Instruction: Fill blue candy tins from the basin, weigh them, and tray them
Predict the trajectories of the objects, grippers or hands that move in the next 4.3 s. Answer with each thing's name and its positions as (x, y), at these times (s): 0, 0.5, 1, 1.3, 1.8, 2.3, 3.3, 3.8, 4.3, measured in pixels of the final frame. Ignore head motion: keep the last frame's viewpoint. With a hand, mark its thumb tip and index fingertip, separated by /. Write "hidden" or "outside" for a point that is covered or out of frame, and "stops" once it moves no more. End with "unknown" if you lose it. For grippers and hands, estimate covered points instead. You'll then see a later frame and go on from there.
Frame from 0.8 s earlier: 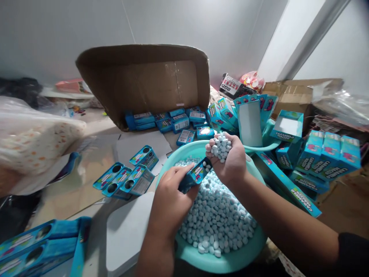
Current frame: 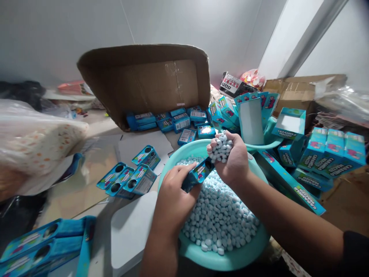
handful of pale blue candies: (220, 148) (220, 146) (220, 146) (218, 148) (217, 149) (215, 146) (211, 153) hidden hidden
left hand: (197, 180)/(199, 163) (197, 180)/(198, 164) (197, 181)/(198, 164) (197, 180)/(198, 164) (197, 180)/(198, 164) (196, 180)/(198, 164) (194, 177)/(193, 164) (194, 177)/(193, 163) (193, 175)/(191, 167)
right hand: (224, 132)/(221, 135) (223, 132)/(221, 135) (223, 131)/(222, 136) (223, 132)/(220, 137) (223, 130)/(219, 138) (222, 131)/(217, 138) (217, 132)/(209, 144) (217, 128)/(205, 143) (203, 140)/(194, 148)

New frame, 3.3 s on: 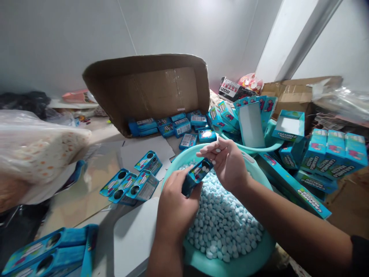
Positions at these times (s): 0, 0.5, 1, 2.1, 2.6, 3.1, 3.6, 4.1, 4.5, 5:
blue candy tin: (197, 175) (196, 176) (195, 175) (186, 172) (180, 170) (181, 170) (182, 172) (183, 172) (187, 171) (194, 173)
handful of pale blue candies: hidden hidden hidden hidden hidden hidden hidden hidden (203, 143) (207, 135)
left hand: (196, 182)/(195, 169) (197, 182)/(196, 168) (196, 180)/(194, 172) (191, 177)/(186, 175) (186, 174)/(180, 173) (186, 175)/(179, 174) (190, 175)/(181, 173) (190, 176)/(183, 170) (192, 175)/(186, 172) (195, 179)/(192, 169)
right hand: (218, 136)/(211, 149) (218, 133)/(207, 148) (204, 145)/(196, 153) (199, 156)/(192, 148) (195, 176)/(197, 169) (193, 192)/(197, 182) (202, 195)/(195, 179) (204, 174)/(200, 166) (197, 151)/(199, 149) (193, 137)/(197, 139)

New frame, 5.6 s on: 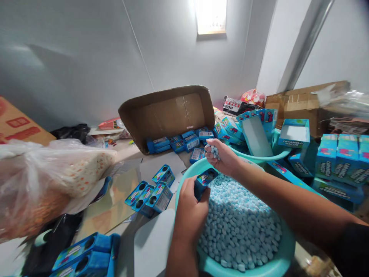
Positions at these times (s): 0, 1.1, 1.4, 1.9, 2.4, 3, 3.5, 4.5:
handful of pale blue candies: (212, 152) (214, 153) (215, 152) (214, 152) (215, 151) (215, 152) (214, 154) (221, 150)
right hand: (206, 142)/(211, 144) (207, 142)/(211, 144) (210, 140)/(213, 143) (210, 140)/(212, 144) (211, 139)/(212, 142) (211, 139)/(213, 144) (208, 140)/(211, 146) (210, 134)/(219, 145)

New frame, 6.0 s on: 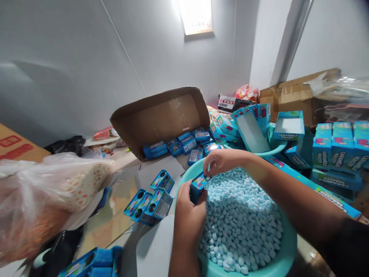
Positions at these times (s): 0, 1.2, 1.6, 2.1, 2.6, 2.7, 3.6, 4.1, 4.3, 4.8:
blue candy tin: (198, 186) (198, 185) (199, 185) (198, 185) (185, 179) (186, 180) (167, 172) (170, 181) stops
left hand: (204, 189)/(199, 181) (204, 188)/(199, 181) (204, 188)/(200, 181) (204, 188)/(200, 181) (192, 183)/(186, 185) (192, 184)/(185, 184) (218, 209)/(213, 189) (217, 207)/(216, 193) stops
right hand: (209, 176)/(206, 178) (205, 179)/(207, 172) (204, 180)/(204, 169) (205, 183)/(203, 172) (194, 187)/(181, 161) (191, 187)/(180, 162) (171, 174)/(169, 162) (177, 183)/(169, 174) (175, 186)/(169, 175) (178, 184)/(170, 175)

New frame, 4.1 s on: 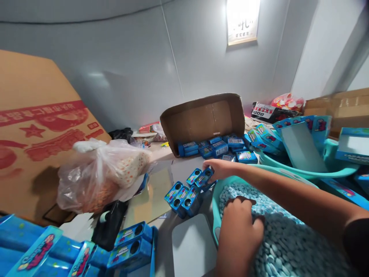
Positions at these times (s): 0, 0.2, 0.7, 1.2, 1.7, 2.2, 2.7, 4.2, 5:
blue candy tin: (192, 201) (192, 201) (192, 201) (192, 201) (192, 201) (194, 204) (187, 224) (199, 240) (192, 209)
left hand: (261, 218)/(257, 203) (260, 218)/(258, 205) (261, 218)/(256, 203) (254, 212)/(253, 206) (190, 207)/(182, 199) (190, 210)/(189, 205) (183, 221)/(177, 219) outside unknown
right hand: (211, 184)/(204, 173) (210, 186)/(204, 174) (212, 185)/(204, 174) (220, 179)/(217, 181) (227, 189)/(221, 194) (245, 240)/(230, 212) (246, 239)/(233, 209) (231, 224)/(215, 201) (198, 208)/(190, 190)

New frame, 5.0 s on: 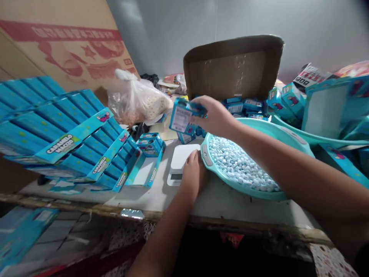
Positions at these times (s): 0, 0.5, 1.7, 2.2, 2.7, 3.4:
blue candy tin: (186, 119) (229, 92) (197, 116) (179, 132) (180, 145) (178, 145)
right hand: (190, 118)/(188, 108) (228, 90)/(228, 80) (201, 114)/(199, 105) (199, 135)/(195, 124) unknown

